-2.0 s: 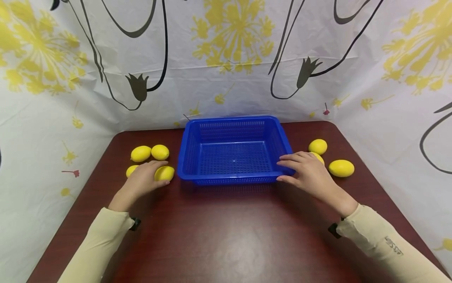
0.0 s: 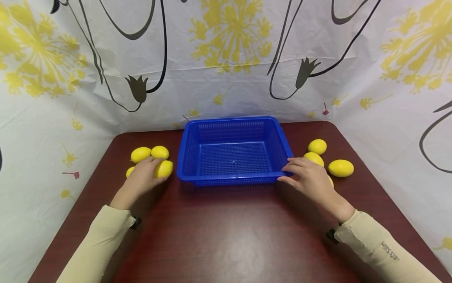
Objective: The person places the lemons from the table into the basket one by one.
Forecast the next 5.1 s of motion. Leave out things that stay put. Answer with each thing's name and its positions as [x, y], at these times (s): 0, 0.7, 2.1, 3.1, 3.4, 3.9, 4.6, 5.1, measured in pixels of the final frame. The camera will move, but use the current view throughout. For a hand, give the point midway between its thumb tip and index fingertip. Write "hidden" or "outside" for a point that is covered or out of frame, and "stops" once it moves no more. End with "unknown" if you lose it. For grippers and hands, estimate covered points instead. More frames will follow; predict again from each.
yellow lemon: [163, 169] [174, 142] [237, 127] [252, 134] [255, 136] [258, 138] [259, 140] [259, 142]
left hand: [169, 168] [180, 141] [244, 127] [258, 134] [261, 137] [264, 139] [264, 142] [263, 144]

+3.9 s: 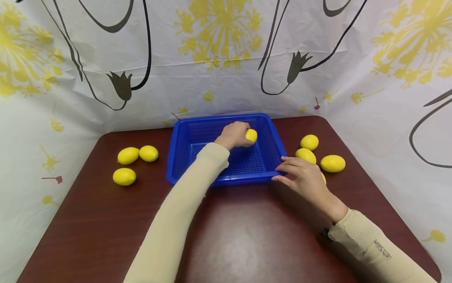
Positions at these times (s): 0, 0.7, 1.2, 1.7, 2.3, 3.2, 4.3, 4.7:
left hand: [256, 137] [256, 139] [255, 141] [256, 142] [255, 140] [246, 137] [227, 133] [199, 129]

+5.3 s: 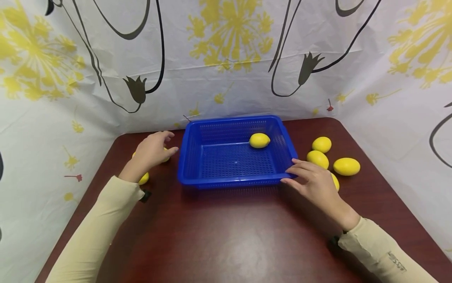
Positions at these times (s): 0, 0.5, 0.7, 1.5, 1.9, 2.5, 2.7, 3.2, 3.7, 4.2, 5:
left hand: [179, 143] [164, 148] [164, 148] [168, 150] [168, 150] [167, 152] [168, 153] [167, 154] [168, 154] [169, 155] [168, 151]

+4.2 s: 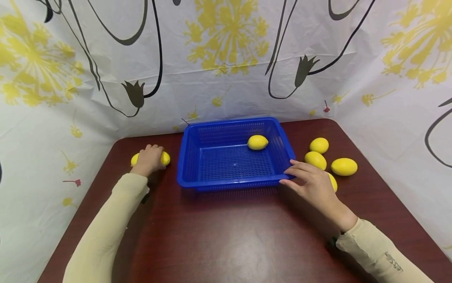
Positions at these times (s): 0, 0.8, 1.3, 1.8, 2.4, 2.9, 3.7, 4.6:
yellow lemon: [162, 159] [162, 154] [164, 146] [169, 137] [176, 127] [186, 123] [207, 122] [228, 130]
left hand: [168, 158] [167, 154] [168, 145] [173, 138] [181, 128] [191, 123] [213, 123] [234, 131]

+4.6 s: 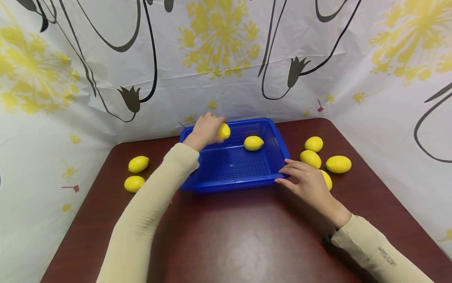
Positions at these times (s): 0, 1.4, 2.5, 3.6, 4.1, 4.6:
yellow lemon: [222, 131] [236, 144] [240, 147] [239, 149] stops
left hand: [229, 132] [242, 144] stops

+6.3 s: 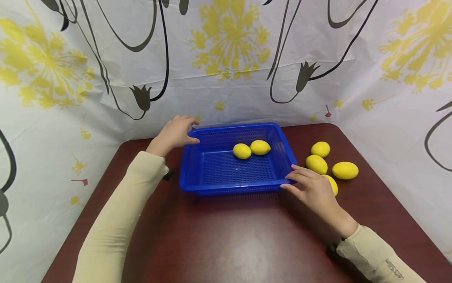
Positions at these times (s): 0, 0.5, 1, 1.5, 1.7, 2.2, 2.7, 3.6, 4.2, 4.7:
left hand: [203, 134] [183, 133] [166, 141] [160, 148] [158, 148] [153, 149] [150, 157] [153, 159] stops

